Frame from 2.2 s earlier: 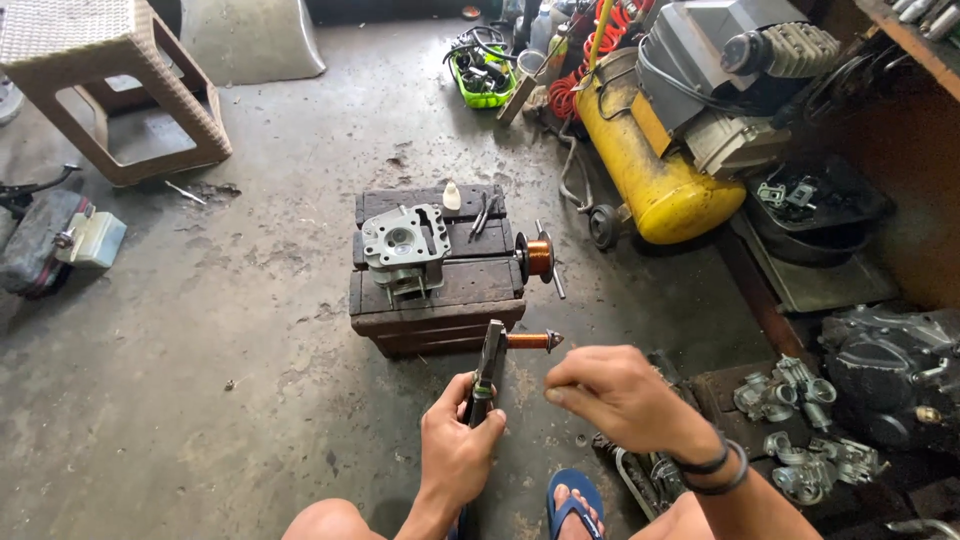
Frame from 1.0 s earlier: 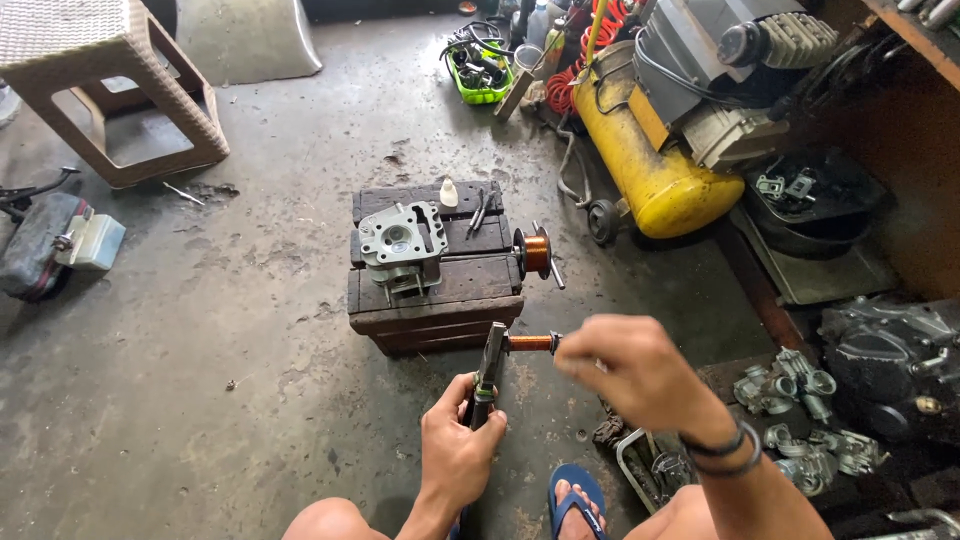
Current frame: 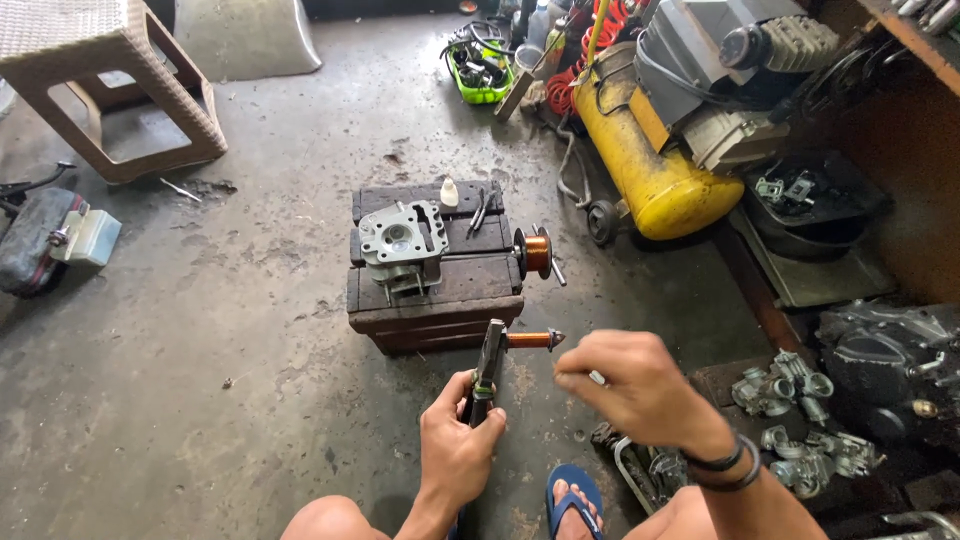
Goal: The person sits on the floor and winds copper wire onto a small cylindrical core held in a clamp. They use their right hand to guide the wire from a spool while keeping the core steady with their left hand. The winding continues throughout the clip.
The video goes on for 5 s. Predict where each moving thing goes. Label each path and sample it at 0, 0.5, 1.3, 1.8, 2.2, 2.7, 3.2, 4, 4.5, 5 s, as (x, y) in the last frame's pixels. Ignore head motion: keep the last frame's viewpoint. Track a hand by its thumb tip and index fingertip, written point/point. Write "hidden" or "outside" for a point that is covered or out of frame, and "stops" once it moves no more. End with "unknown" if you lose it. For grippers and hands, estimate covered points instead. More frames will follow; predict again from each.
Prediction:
locking pliers clamp: (486, 375) (486, 377) (495, 383) (487, 381) (485, 376) (484, 380) (488, 382) (482, 365) (486, 328) (486, 336)
small copper-wound core: (530, 339) (528, 340) (541, 350) (531, 345) (527, 342) (527, 345) (534, 349) (521, 326) (519, 293) (522, 299)
thin copper wire strand: (554, 369) (547, 375) (563, 325) (562, 344) (542, 375) (542, 360) (544, 332) (535, 355) (542, 322) (540, 327)
left hand: (497, 412)/(497, 403) (499, 413)/(496, 405) (503, 417)/(504, 408) (499, 416)/(496, 408) (498, 416)/(494, 406) (496, 416)/(493, 408) (501, 419)/(496, 412) (502, 399)/(495, 395) (509, 370)/(502, 359) (513, 375)/(504, 370)
right hand: (558, 375)/(564, 377) (551, 378)/(558, 379) (567, 330)/(567, 334) (564, 352)/(564, 353) (546, 380)/(553, 383) (551, 365)/(549, 366) (547, 342)/(556, 347) (537, 362)/(540, 367) (545, 334)/(540, 341) (543, 339)/(542, 343)

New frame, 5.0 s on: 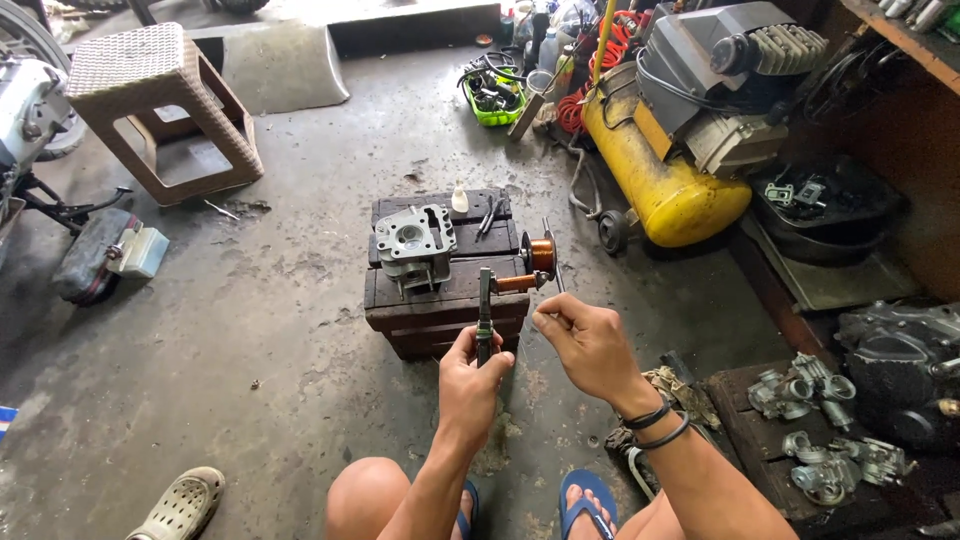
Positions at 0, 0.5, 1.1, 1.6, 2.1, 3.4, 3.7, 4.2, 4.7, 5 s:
locking pliers clamp: (485, 316) (481, 315) (478, 316) (480, 316) (485, 335) (473, 348) (479, 351) (486, 359) (482, 356) (475, 349)
small copper-wound core: (518, 282) (514, 281) (510, 280) (513, 282) (525, 300) (513, 314) (521, 319) (531, 327) (525, 325) (517, 315)
thin copper wire strand: (534, 307) (536, 304) (531, 314) (536, 317) (556, 309) (531, 346) (545, 340) (552, 305) (541, 314) (535, 345)
left hand: (510, 353)/(501, 349) (508, 351)/(498, 346) (501, 350)/(494, 345) (502, 350)/(496, 345) (499, 370)/(501, 357) (493, 388)/(486, 380) (496, 391)/(490, 383) (498, 400)/(494, 392) (497, 400)/(491, 388) (492, 389)/(486, 382)
right hand: (536, 318)/(537, 323) (538, 314)/(540, 319) (535, 326)/(537, 327) (541, 327)/(544, 328) (558, 316)/(561, 311) (537, 352)/(537, 356) (554, 354)/(555, 349) (560, 308)/(559, 303) (552, 326)/(541, 326) (538, 350)/(543, 356)

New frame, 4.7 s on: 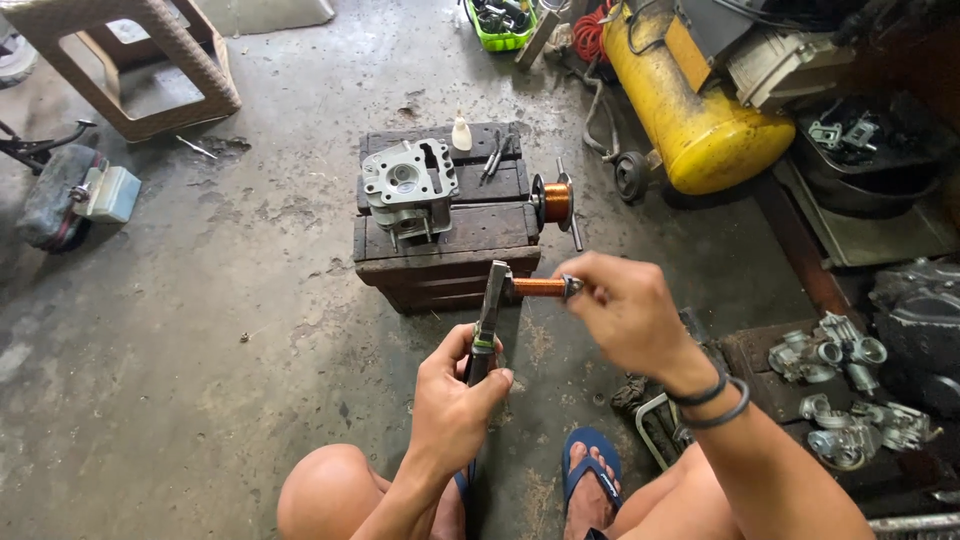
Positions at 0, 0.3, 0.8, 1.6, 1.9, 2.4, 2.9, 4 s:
locking pliers clamp: (487, 322) (480, 314) (497, 336) (484, 334) (482, 342) (494, 348) (497, 345) (502, 343)
small copper-wound core: (540, 287) (530, 274) (553, 302) (537, 296) (539, 304) (552, 312) stops
thin copper wire strand: (559, 274) (555, 316) (577, 265) (574, 301) (552, 280) (568, 262) (578, 277) (582, 281)
left hand: (505, 373)/(498, 359) (499, 360)/(492, 352) (506, 381)/(507, 367) (494, 379)/(495, 368) (498, 389)/(493, 375) (505, 393)/(503, 379) stops
right hand: (573, 289)/(560, 289) (560, 323)/(565, 329) (575, 266)/(585, 267) (575, 302)/(584, 305) (557, 290)/(565, 297) (573, 273)/(576, 277) (583, 289)/(586, 288) (587, 294)/(588, 294)

